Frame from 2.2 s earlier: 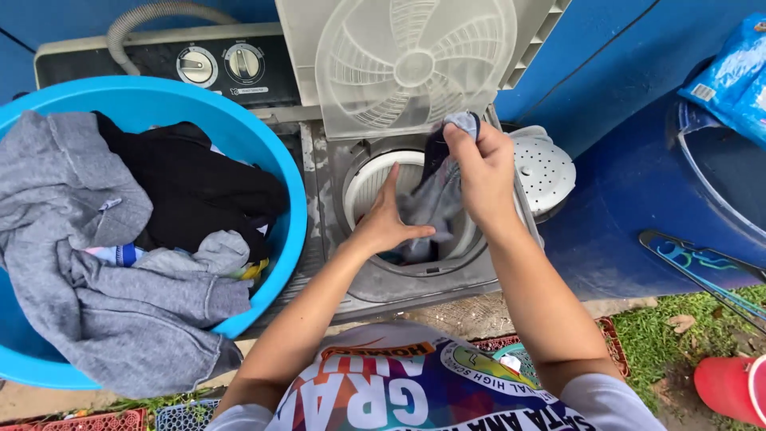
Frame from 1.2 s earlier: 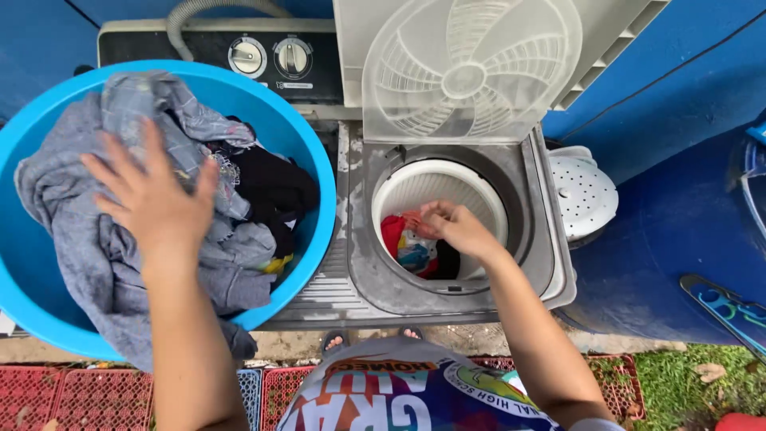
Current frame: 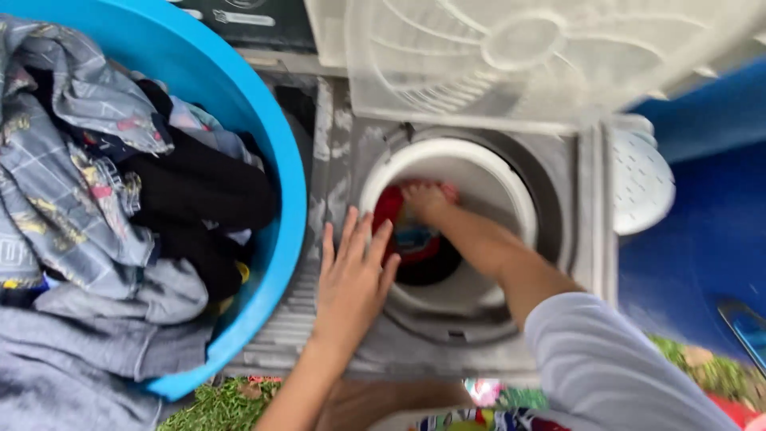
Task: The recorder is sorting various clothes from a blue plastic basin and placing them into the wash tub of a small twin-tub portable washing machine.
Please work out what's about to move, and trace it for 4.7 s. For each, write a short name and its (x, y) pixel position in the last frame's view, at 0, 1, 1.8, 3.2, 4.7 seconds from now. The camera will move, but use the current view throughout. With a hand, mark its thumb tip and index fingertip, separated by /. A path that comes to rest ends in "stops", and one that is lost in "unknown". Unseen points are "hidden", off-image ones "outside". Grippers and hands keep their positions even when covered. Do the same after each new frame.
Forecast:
red ribbed garment: (390, 208) (542, 329) (550, 337) (608, 268) (58, 205)
left hand: (397, 259)/(386, 223) (508, 259)/(498, 228) (462, 259)/(455, 238) (483, 275)/(446, 186) (369, 298)/(369, 266)
right hand: (415, 225)/(405, 191) (523, 251)/(542, 239) (605, 249)/(628, 246) (714, 249)/(688, 201) (464, 241)/(461, 218)

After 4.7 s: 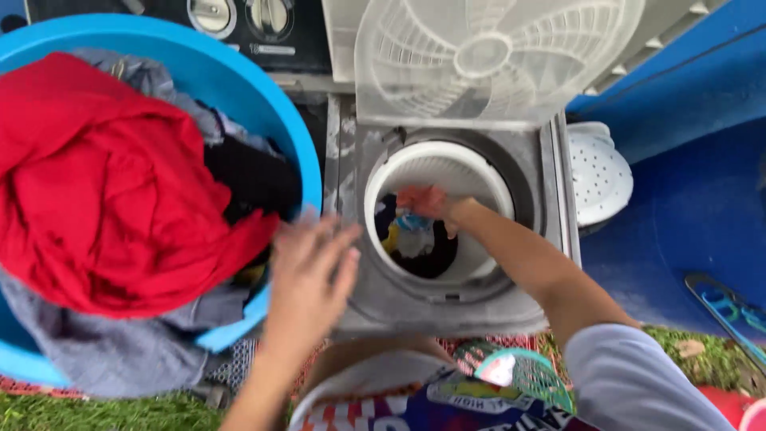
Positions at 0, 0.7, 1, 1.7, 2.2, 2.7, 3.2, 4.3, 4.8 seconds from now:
salmon pink shirt: (421, 200) (425, 192) (428, 191) (500, 367) (483, 329) (491, 310) (480, 242) (286, 197) outside
left hand: (354, 256)/(352, 230) (394, 213)/(391, 192) (403, 209)/(400, 189) (433, 223)/(423, 200) (418, 231)/(401, 187) (418, 181)/(377, 142) (420, 202)/(406, 182) (221, 198)/(146, 145) (197, 199)/(95, 138)
right hand: (450, 242)/(447, 222) (439, 218)/(420, 213) (442, 190)/(439, 177) (456, 201)/(461, 176) (514, 186)/(515, 193) (525, 161)/(515, 157) (580, 160)/(576, 124) (444, 183)/(461, 115) (424, 221)/(418, 207)

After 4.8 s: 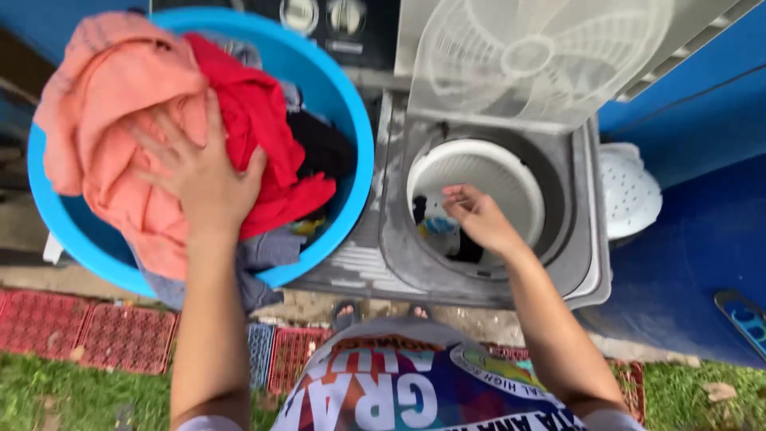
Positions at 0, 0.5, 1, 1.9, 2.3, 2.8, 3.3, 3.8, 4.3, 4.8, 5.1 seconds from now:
salmon pink shirt: (126, 132) (157, 156) stops
navy underwear with white patterned waistband: (419, 208) (419, 208) (412, 212) (472, 191) (485, 182) (455, 179) (480, 201) (505, 212) (464, 196) (509, 160) (472, 190)
left hand: (267, 155)/(204, 94) (388, 232)/(386, 202) (399, 226)/(399, 206) (468, 202)/(451, 157) (463, 168)/(460, 163) (439, 134)/(446, 118) (454, 155)/(449, 145) (494, 181)/(495, 172) (429, 155)/(435, 135) (404, 105)/(418, 75) (398, 142)/(411, 121)
right hand: (449, 208)/(443, 196) (446, 249)/(446, 231) (405, 227)/(421, 210) (484, 164)/(478, 152) (531, 156)/(532, 168) (525, 183)/(526, 186) (507, 170)/(497, 168) (508, 190)/(518, 160) (532, 206)/(531, 170) (640, 144)/(636, 118) (597, 177)/(586, 166)

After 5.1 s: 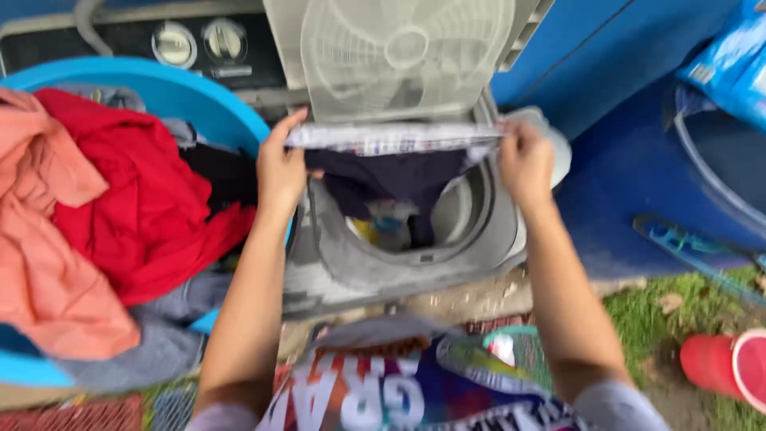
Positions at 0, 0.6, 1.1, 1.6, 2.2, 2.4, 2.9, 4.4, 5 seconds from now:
navy underwear with white patterned waistband: (393, 168) (394, 156) (384, 156) (165, 157) (176, 172) stops
white underwear with turquoise trim: (387, 223) (387, 223) (387, 223) (387, 223) (387, 223) (387, 223) (387, 223) (406, 153) (415, 167)
left hand: (309, 138)/(316, 115) (301, 128)/(308, 115) (398, 195)/(326, 127) (138, 168)/(13, 89) (243, 179)/(194, 137) (317, 204)/(299, 169) (281, 239)/(266, 210) (391, 164)/(394, 146) (358, 175)/(373, 171)
right hand: (503, 127)/(492, 119) (490, 132)/(479, 105) (390, 135)/(384, 124) (353, 148)/(356, 105) (408, 200)/(402, 188) (403, 204)/(401, 192) (413, 223)/(409, 207) (418, 173)/(423, 141) (465, 151)/(447, 124)

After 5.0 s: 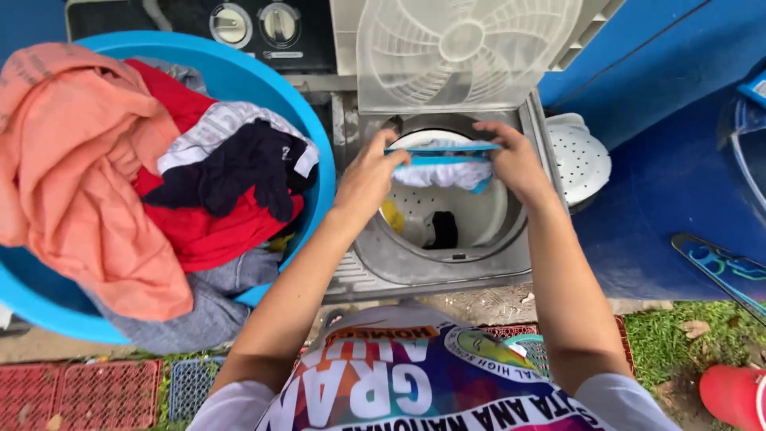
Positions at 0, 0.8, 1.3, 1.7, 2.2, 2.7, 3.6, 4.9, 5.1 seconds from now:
navy underwear with white patterned waistband: (233, 158) (233, 158) (253, 160) (274, 168) stops
white underwear with turquoise trim: (443, 165) (255, 145) (294, 194) (272, 231) stops
yellow garment with elastic waistband: (393, 215) (393, 215) (393, 215) (393, 215) (393, 215) (382, 215) (404, 178) (458, 177) (437, 182)
left hand: (388, 167)/(403, 165) (280, 184)/(218, 119) (298, 205)/(287, 180) (294, 210)/(291, 190) (278, 224)/(276, 211) (300, 228)/(294, 206) (343, 194)/(336, 171) (431, 160)/(413, 159) (416, 128)/(408, 135)
right hand: (494, 154)/(479, 126) (408, 153)/(396, 136) (424, 202)/(422, 196) (426, 225)/(426, 212) (420, 236)/(422, 236) (383, 267)/(376, 256) (435, 160)/(436, 156) (512, 142)/(524, 138) (477, 179)/(478, 165)

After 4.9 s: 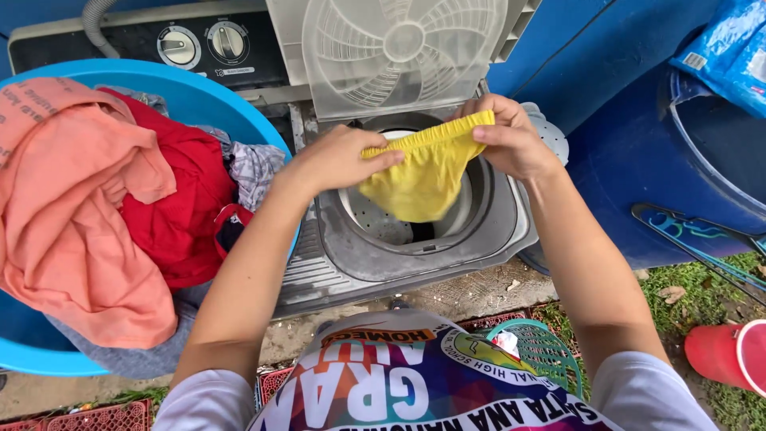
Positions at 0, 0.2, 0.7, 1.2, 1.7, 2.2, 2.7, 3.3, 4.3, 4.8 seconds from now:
yellow garment with elastic waistband: (421, 168) (405, 177) (407, 169) (400, 207) (340, 159) (127, 178) (132, 183) stops
small black garment: (423, 231) (423, 231) (423, 231) (423, 231) (423, 231) (423, 231) (423, 231) (412, 265) (388, 178) (393, 172)
left hand: (400, 159)/(383, 160) (382, 130)/(376, 138) (366, 176)/(385, 135) (364, 193)/(374, 169) (329, 165)/(320, 108) (192, 164)/(90, 108) (305, 210)/(283, 174) (293, 201)/(284, 180) (364, 148)/(343, 126) (380, 144)/(384, 122)
right hand: (474, 131)/(485, 126) (447, 172)/(446, 158) (458, 164)/(445, 132) (440, 185)/(425, 180) (387, 151)/(396, 112) (392, 195)/(384, 180) (406, 233)/(405, 219) (405, 252)/(395, 248) (407, 214)/(410, 173) (421, 159)/(418, 148)

